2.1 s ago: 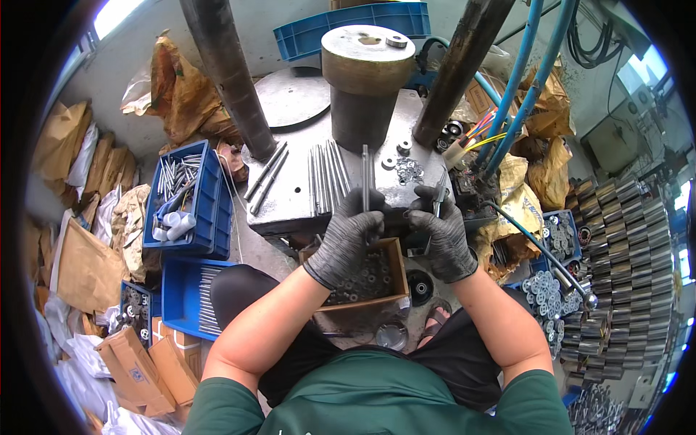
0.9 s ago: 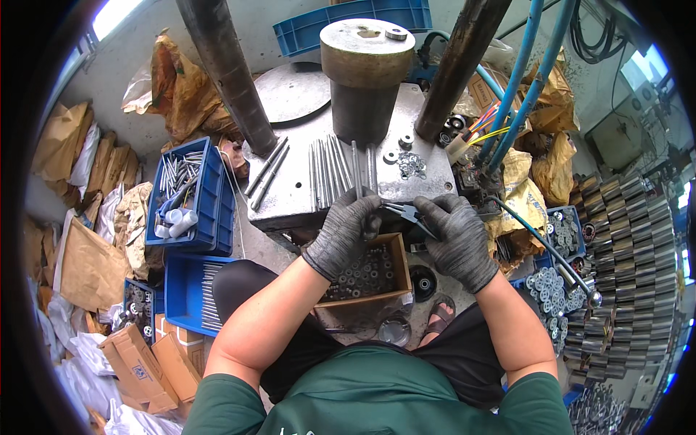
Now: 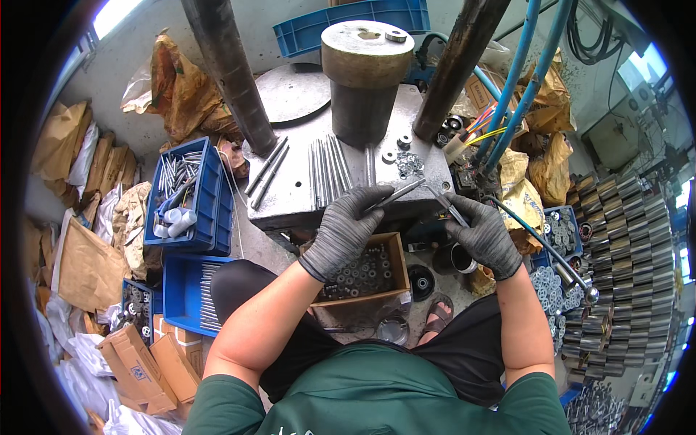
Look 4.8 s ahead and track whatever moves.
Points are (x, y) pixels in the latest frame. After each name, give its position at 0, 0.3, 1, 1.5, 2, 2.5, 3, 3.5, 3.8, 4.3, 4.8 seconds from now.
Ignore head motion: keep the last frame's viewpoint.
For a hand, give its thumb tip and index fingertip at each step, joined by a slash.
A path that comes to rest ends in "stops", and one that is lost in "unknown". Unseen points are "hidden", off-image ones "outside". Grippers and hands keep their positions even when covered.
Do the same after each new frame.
snap ring pliers: (447, 206) (442, 220) (427, 235) (443, 218) (427, 210) (393, 206) (387, 201) (405, 193) (422, 187) (454, 193) (437, 196)
steel shaft: (391, 198) (403, 210) (400, 227) (371, 217) (291, 161) (278, 159) (278, 172) stops
steel shaft: (312, 177) (312, 177) (312, 177) (312, 177) (312, 177) (312, 177) (312, 177) (299, 171) (299, 170) (330, 156) (414, 199)
left hand: (380, 212)/(389, 191) (383, 219)/(394, 205) (393, 220)/(410, 224) (370, 208)/(389, 208) (293, 171)/(295, 161) (290, 172)/(287, 159) (303, 181)/(300, 164) (301, 181)/(296, 158) (297, 182)/(293, 155) (327, 153)/(332, 146) (416, 223)/(415, 216)
right hand: (451, 223)/(447, 196) (453, 241)/(443, 214) (436, 247)/(424, 218) (439, 251)/(423, 221) (425, 237)/(417, 214) (410, 213)/(402, 193) (399, 208)/(397, 195) (410, 201)/(409, 192) (427, 205)/(425, 183) (435, 218)/(443, 173) (419, 225)/(429, 183)

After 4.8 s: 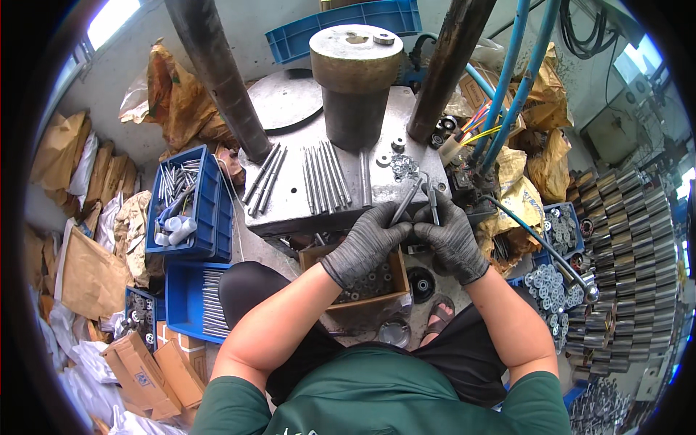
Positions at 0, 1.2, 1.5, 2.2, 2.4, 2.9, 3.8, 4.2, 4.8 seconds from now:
snap ring pliers: (432, 198) (406, 215) (443, 206) (433, 231) (432, 226) (421, 236) (416, 234) (414, 228) (416, 207)
steel shaft: (406, 202) (357, 197) (376, 191) (407, 218) (401, 210) (402, 215) (404, 207) (383, 193) (365, 171)
left hand: (410, 226)/(410, 219) (375, 203)/(369, 200) (372, 204)/(376, 197) (391, 224)/(393, 213) (384, 219)/(394, 207) (385, 215)/(397, 203) (377, 213)/(393, 199) (365, 197)/(387, 190) (359, 195)/(372, 174)
right hand: (414, 228)/(424, 185) (434, 231)/(415, 206) (443, 217)/(440, 192) (444, 252)/(434, 222) (437, 250)/(425, 221) (429, 259)/(414, 234) (420, 250)/(410, 220) (419, 257)/(408, 223) (430, 216)/(421, 196)

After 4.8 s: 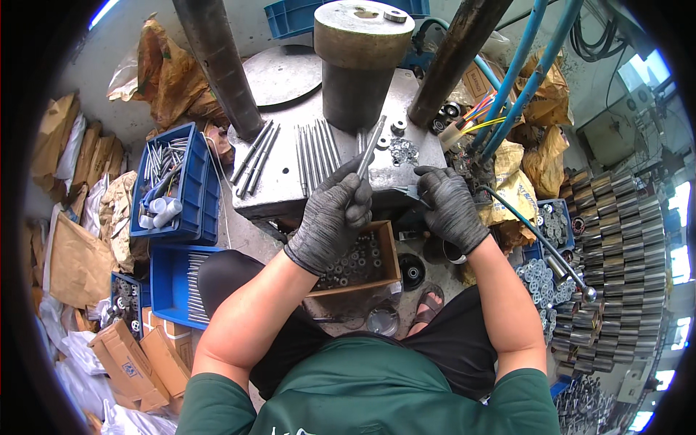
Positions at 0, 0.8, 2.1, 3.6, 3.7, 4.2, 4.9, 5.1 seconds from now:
snap ring pliers: (414, 194) (411, 191) (419, 190) (449, 192) (450, 194) (434, 227) (431, 230) (418, 232)
steel shaft: (369, 152) (349, 172) (377, 182) (392, 182) (392, 185) (409, 212) (396, 225) (388, 220)
left hand: (358, 178)/(372, 157) (358, 187)/(361, 171) (389, 206)/(388, 207) (375, 201)/(384, 176) (375, 202)/(384, 178) (392, 218)/(404, 205) (394, 216)/(413, 217) (390, 215)/(403, 214)
right hand: (428, 204)/(420, 182) (421, 193)/(419, 181) (405, 218)/(407, 195) (449, 210)/(449, 182) (449, 211)/(449, 184) (444, 244)/(431, 218) (436, 247)/(426, 216) (427, 260)/(410, 235)

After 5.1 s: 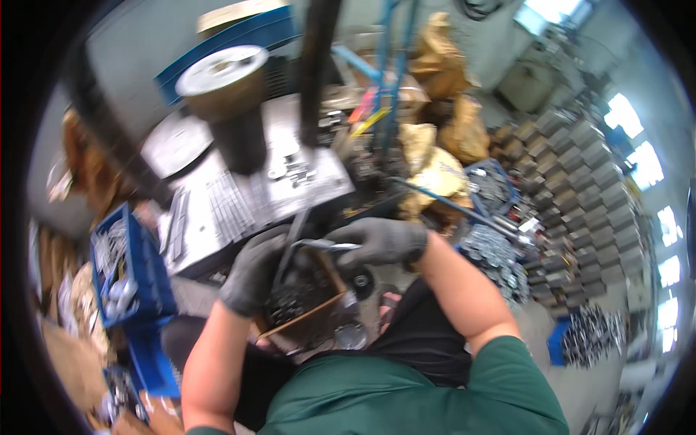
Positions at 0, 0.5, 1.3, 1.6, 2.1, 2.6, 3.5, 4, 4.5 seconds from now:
snap ring pliers: (327, 245) (325, 203) (344, 196) (350, 187) (361, 193) (363, 192) (395, 201) hidden hidden
steel shaft: (291, 245) (178, 217) hidden hidden hidden hidden hidden hidden hidden
bunch of steel shafts: (176, 223) (176, 223) (168, 216) (171, 226) (130, 243) (166, 212) (174, 366) (154, 365) (172, 349)
left hand: (290, 239)/(306, 233) (204, 224)/(193, 196) (160, 218)/(164, 210) (174, 245)/(160, 236) (150, 238)/(150, 236) (186, 211)/(180, 204) (172, 353)/(172, 353) (156, 360)/(157, 358) (173, 348)/(171, 348)
right hand: (343, 267)/(323, 250) (337, 236)/(319, 214) (341, 219)/(325, 194) (355, 214)/(338, 192) (362, 222)/(346, 203) (367, 216)/(351, 197) (399, 217)/(390, 208) (404, 213)/(394, 204) (399, 206)/(395, 200)

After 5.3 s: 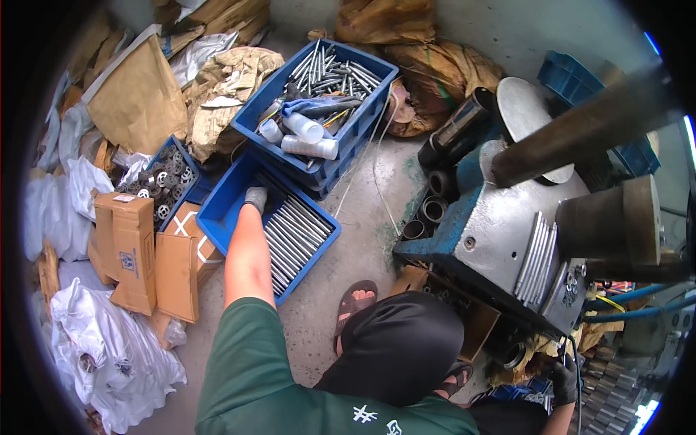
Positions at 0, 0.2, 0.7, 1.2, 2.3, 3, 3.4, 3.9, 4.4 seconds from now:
snap ring pliers: hidden hidden (580, 320) (541, 308) (571, 326) (583, 343) (576, 343) (574, 339) (559, 343)
bunch of steel shafts: (274, 194) (238, 198) hidden hidden hidden hidden hidden hidden hidden
steel shaft: hidden hidden (515, 244) (515, 244) (548, 265) (549, 296) (532, 300) (536, 307) (532, 296)
left hand: (266, 191)/(269, 195) (231, 183)/(232, 181) (437, 194)/(438, 178) (485, 211)/(483, 189) (546, 303)/(552, 289) (558, 321)/(559, 313) (564, 299)/(558, 296) (554, 327)/(550, 325) (554, 309)/(549, 307)
right hand: (558, 363)/(558, 349) (553, 357)/(547, 346) (568, 334)/(580, 313) (540, 316)/(548, 309) (554, 332)/(564, 324) (565, 347)/(577, 336) (559, 349)/(568, 334) (564, 350)/(568, 323) (557, 359)/(573, 340)

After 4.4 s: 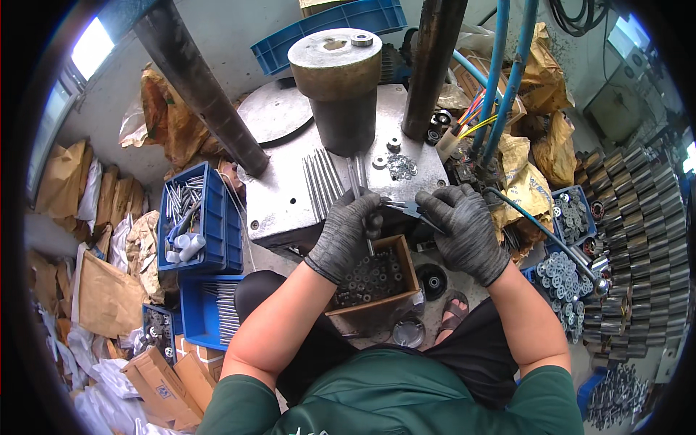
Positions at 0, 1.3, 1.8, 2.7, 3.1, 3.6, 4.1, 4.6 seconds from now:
snap ring pliers: (414, 213) (441, 217) (437, 221) (417, 228) (437, 188) (423, 149) (438, 139) (425, 164)
steel shaft: (360, 204) (404, 207) (416, 204) (393, 188) (357, 176) (371, 173) (374, 174) (389, 177)
left hand: (375, 196)/(372, 199) (390, 217)/(397, 199) (392, 223)/(403, 201) (371, 199)/(395, 184) (363, 186)/(367, 161) (379, 201)/(380, 177) (378, 202)/(381, 182) (395, 201)/(389, 191)
right hand: (444, 226)/(424, 197) (451, 237)/(435, 213) (450, 242)/(432, 217) (428, 256)/(412, 242) (447, 199)/(439, 184) (422, 163)/(428, 154) (427, 153)/(432, 147) (407, 188)/(411, 179)

